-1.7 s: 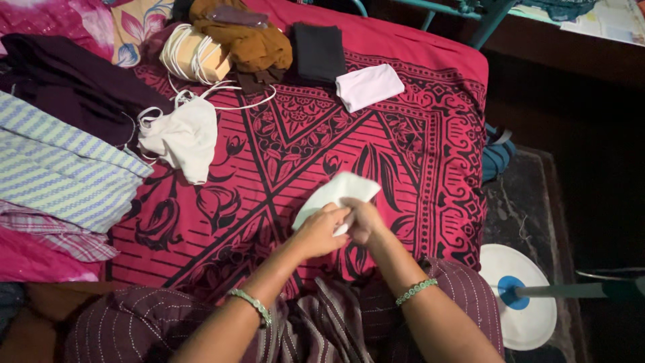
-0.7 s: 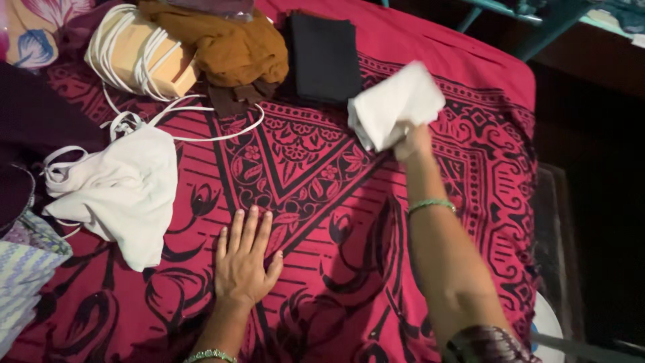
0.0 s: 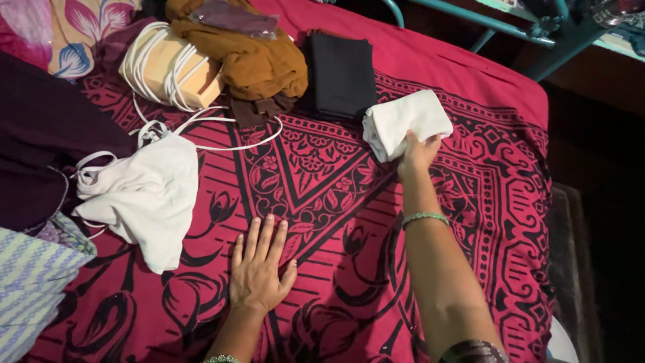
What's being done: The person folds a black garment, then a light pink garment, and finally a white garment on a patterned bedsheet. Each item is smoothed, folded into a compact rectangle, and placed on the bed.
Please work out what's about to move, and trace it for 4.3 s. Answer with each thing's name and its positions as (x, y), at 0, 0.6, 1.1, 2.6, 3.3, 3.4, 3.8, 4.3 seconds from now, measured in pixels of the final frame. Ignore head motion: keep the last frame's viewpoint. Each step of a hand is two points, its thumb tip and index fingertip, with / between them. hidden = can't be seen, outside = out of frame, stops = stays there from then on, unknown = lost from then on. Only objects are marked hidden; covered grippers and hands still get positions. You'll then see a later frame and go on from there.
folded white garment: (407, 123) (419, 137) stops
white top with thin straps: (144, 197) (144, 197) (144, 197) (149, 212) outside outside outside outside
left hand: (293, 261)/(283, 220) (291, 259)/(277, 223) (162, 256)/(148, 249) (198, 236)/(196, 221) outside/(289, 340) (275, 356)/(265, 305) outside (275, 336)/(262, 293)
right hand: (408, 132)/(432, 122) (310, 303)/(333, 267) outside outside/(273, 352) outside outside outside (373, 317)/(383, 282)

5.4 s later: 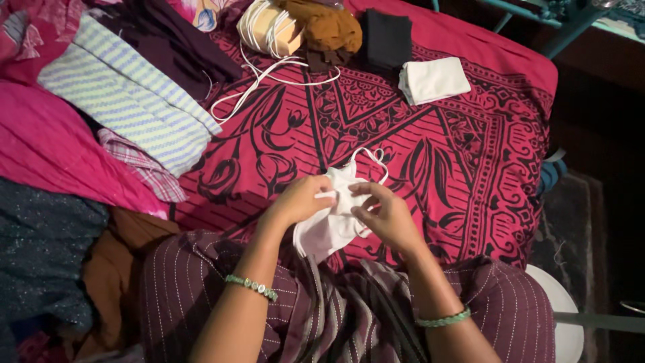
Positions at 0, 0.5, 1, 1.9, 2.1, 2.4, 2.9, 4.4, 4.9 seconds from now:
white top with thin straps: (333, 214) (355, 215) (380, 201) (394, 194) (384, 192) (354, 213) (353, 221) (367, 198) (345, 195)
left hand: (332, 202)/(328, 192) (362, 216)/(375, 188) (309, 163)/(317, 144) (272, 146)/(270, 127) (279, 151)/(281, 138) (280, 147)/(279, 141) (350, 176)/(356, 165) (319, 163)/(339, 165) (308, 149)/(350, 149)
right hand: (352, 212)/(352, 188) (382, 197)/(383, 189) (463, 167)/(457, 162) (549, 186)/(552, 178) (524, 189)/(527, 187) (408, 241)/(403, 247) (362, 189)/(362, 185) (456, 167)/(455, 157) (390, 188)/(361, 179)

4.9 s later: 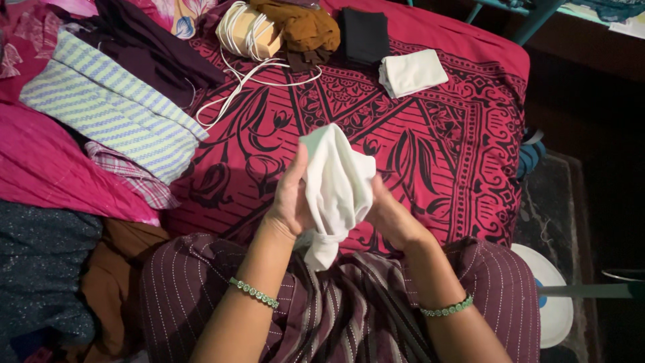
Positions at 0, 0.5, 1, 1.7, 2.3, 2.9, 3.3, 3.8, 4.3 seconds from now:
white top with thin straps: (336, 190) (362, 172) (354, 200) (328, 207) (338, 190) (290, 191) (276, 190) (294, 186) (355, 183)
left hand: (296, 148)/(336, 144) (278, 138)/(328, 148) (378, 243)/(377, 218) (344, 206)/(342, 197) (361, 186)/(360, 172) (317, 151)/(319, 162) (287, 152)/(285, 158) (312, 170)/(302, 160) (302, 202)/(302, 183)
right hand: (378, 179)/(350, 174) (378, 196)/(417, 129) (426, 163)/(399, 147) (398, 179)/(383, 163) (407, 162)/(385, 154) (312, 250)/(323, 211) (311, 238)/(319, 217) (364, 185)/(364, 178) (480, 151)/(483, 147)

